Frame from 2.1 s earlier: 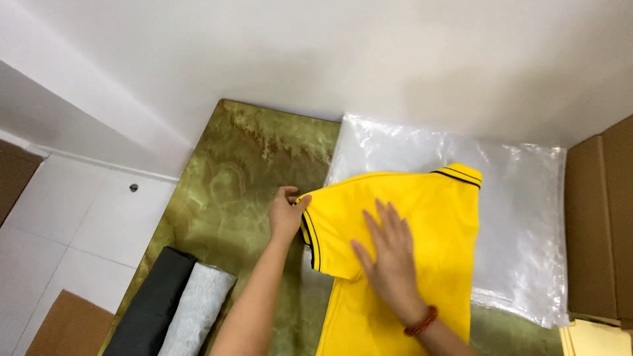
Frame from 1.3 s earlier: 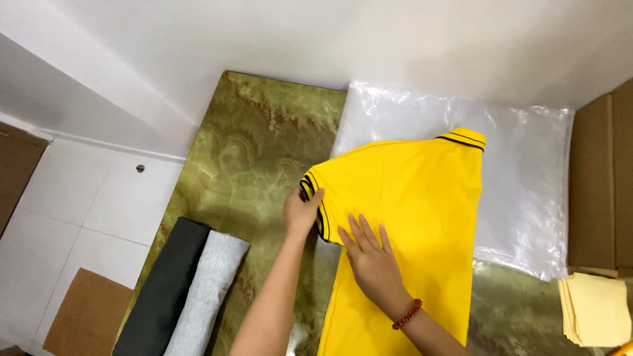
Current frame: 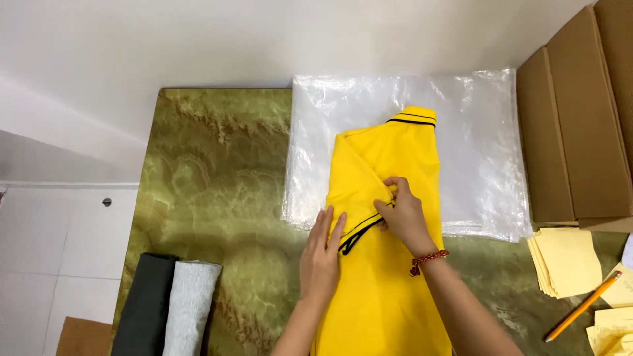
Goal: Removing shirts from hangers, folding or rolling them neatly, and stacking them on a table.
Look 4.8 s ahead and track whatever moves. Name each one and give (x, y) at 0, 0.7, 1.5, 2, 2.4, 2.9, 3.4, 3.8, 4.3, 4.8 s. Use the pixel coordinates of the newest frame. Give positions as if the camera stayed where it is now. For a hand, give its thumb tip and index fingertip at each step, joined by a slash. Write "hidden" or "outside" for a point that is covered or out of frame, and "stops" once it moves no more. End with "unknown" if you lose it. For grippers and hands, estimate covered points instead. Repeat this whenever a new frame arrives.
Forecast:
yellow polo shirt: (381, 242) (384, 227) (385, 258) (384, 272) (384, 306) (384, 318) outside outside outside outside
left hand: (321, 246)/(342, 216) (354, 151)/(331, 137) (349, 189)/(347, 170) (346, 208)/(356, 197) (340, 264)/(346, 257) (349, 258)/(347, 230) (346, 331)/(346, 310) (345, 303)/(348, 258) (324, 319)/(342, 302) (348, 326)/(338, 313)
right hand: (376, 198)/(384, 187) (417, 139)/(430, 135) (420, 199)/(431, 176) (430, 218)/(424, 197) (450, 276)/(432, 258) (414, 271)/(415, 233) (435, 330)/(428, 308) (415, 316)/(414, 262) (434, 322)/(420, 294) (410, 322)/(416, 270)

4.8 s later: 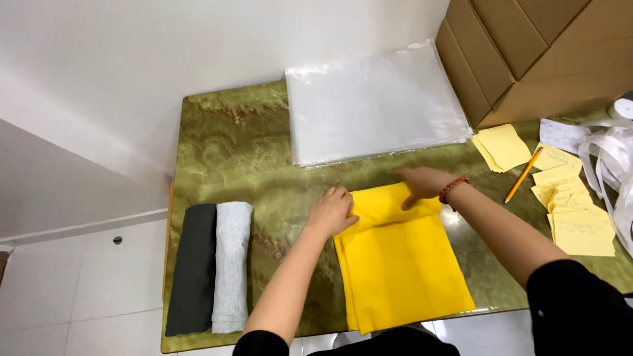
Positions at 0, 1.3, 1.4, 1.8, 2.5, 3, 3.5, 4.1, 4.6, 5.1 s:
yellow polo shirt: (400, 257) (392, 276) (378, 259) (376, 260) (366, 256) (354, 266) (269, 256) (262, 250) (261, 259) (261, 259)
left hand: (355, 219)/(346, 211) (369, 274)/(360, 237) (356, 263)/(354, 228) (364, 290)/(364, 261) (353, 282)/(349, 242) (345, 298)/(347, 267) (285, 290)/(266, 266) (287, 289)/(265, 263) (308, 293)/(284, 260) (474, 293)/(467, 247)
right hand: (401, 211)/(398, 179) (404, 252)/(399, 222) (398, 242)/(396, 217) (406, 280)/(396, 251) (388, 271)/(384, 236) (380, 270)/(356, 244) (289, 228)/(256, 220) (306, 248)/(283, 205) (384, 295)/(413, 235) (575, 325)/outside

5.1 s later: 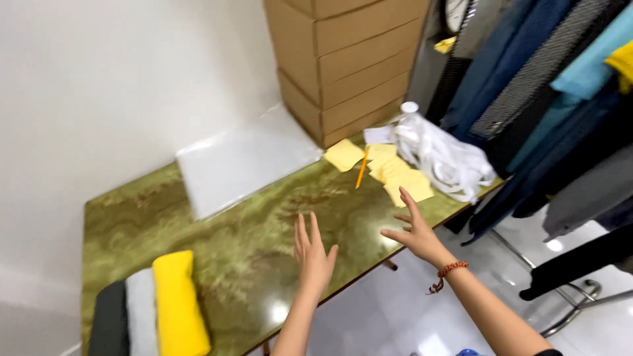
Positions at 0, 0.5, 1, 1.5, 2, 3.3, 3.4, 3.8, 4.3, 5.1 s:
yellow polo shirt: (622, 61) (622, 61) (622, 61) outside outside outside outside outside outside (630, 256)
left hand: (334, 247)/(312, 215) (553, 170)/(550, 171) outside outside outside outside outside outside outside (505, 266)/(508, 263)
right hand: (382, 232)/(402, 188) (630, 158)/outside outside outside outside outside outside outside outside outside

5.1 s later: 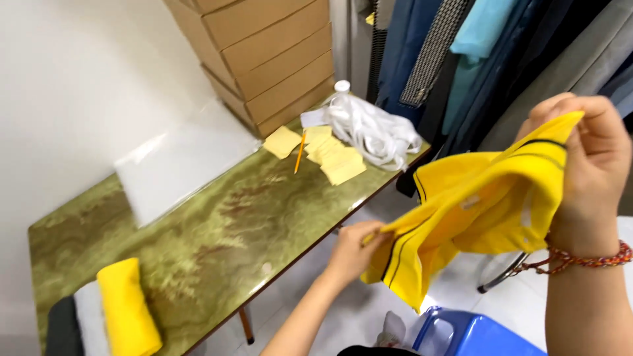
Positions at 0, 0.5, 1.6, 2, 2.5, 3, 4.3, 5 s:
yellow polo shirt: (460, 213) (386, 304) outside (347, 330) (318, 295) (318, 321) (314, 320) (330, 305)
left hand: (387, 234)/(392, 231) (304, 314)/(311, 299) outside (271, 287)/(283, 280) (286, 262)/(298, 257) (306, 283)/(315, 275) (274, 302)/(282, 279) (298, 295)/(296, 281)
right hand: (563, 119)/(552, 124) (468, 195)/(465, 190) (478, 329)/(470, 326) (408, 242)/(393, 238) (350, 261)/(347, 260) (310, 303)/(311, 304) (330, 278)/(336, 263) (330, 279)/(347, 270)

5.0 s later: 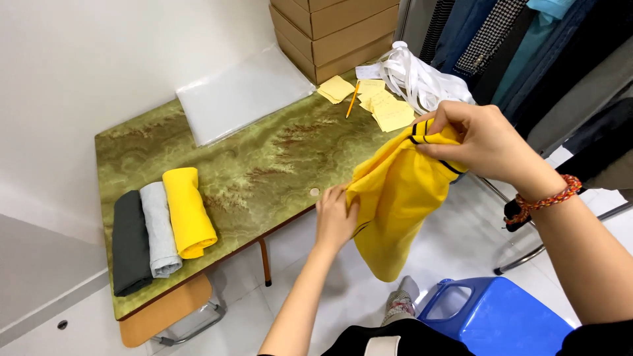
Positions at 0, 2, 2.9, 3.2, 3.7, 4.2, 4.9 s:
yellow polo shirt: (398, 196) (264, 109) (257, 122) (260, 116) (259, 101) (265, 113) (269, 127)
left hand: (357, 201)/(354, 191) (171, 137)/(161, 141) (198, 130)/(200, 127) (207, 133)/(185, 129) (257, 100)/(252, 99) (232, 84)/(226, 94) (238, 116)/(236, 108)
right hand: (420, 149)/(440, 139) outside (247, 79)/(242, 71) (241, 159)/(235, 157) (272, 74)/(269, 75) (258, 62)/(267, 78) (273, 100)/(266, 85)

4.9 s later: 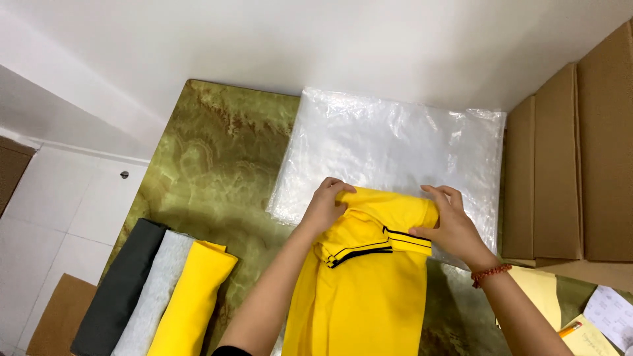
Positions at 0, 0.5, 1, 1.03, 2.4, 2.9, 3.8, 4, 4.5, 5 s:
yellow polo shirt: (368, 272) (360, 297) (352, 332) (352, 332) outside outside outside outside outside outside
left hand: (344, 208)/(352, 191) (336, 229)/(344, 222) (334, 258)/(338, 235) (334, 255)/(339, 233) outside/(284, 334) outside outside outside outside/(305, 335) outside/(319, 344)
right hand: (409, 235)/(422, 192) (425, 252)/(417, 237) (401, 278)/(408, 252) (398, 278)/(405, 241) (380, 338)/(391, 299) (392, 341)/(402, 322) outside/(398, 326) outside/(398, 329) outside outside

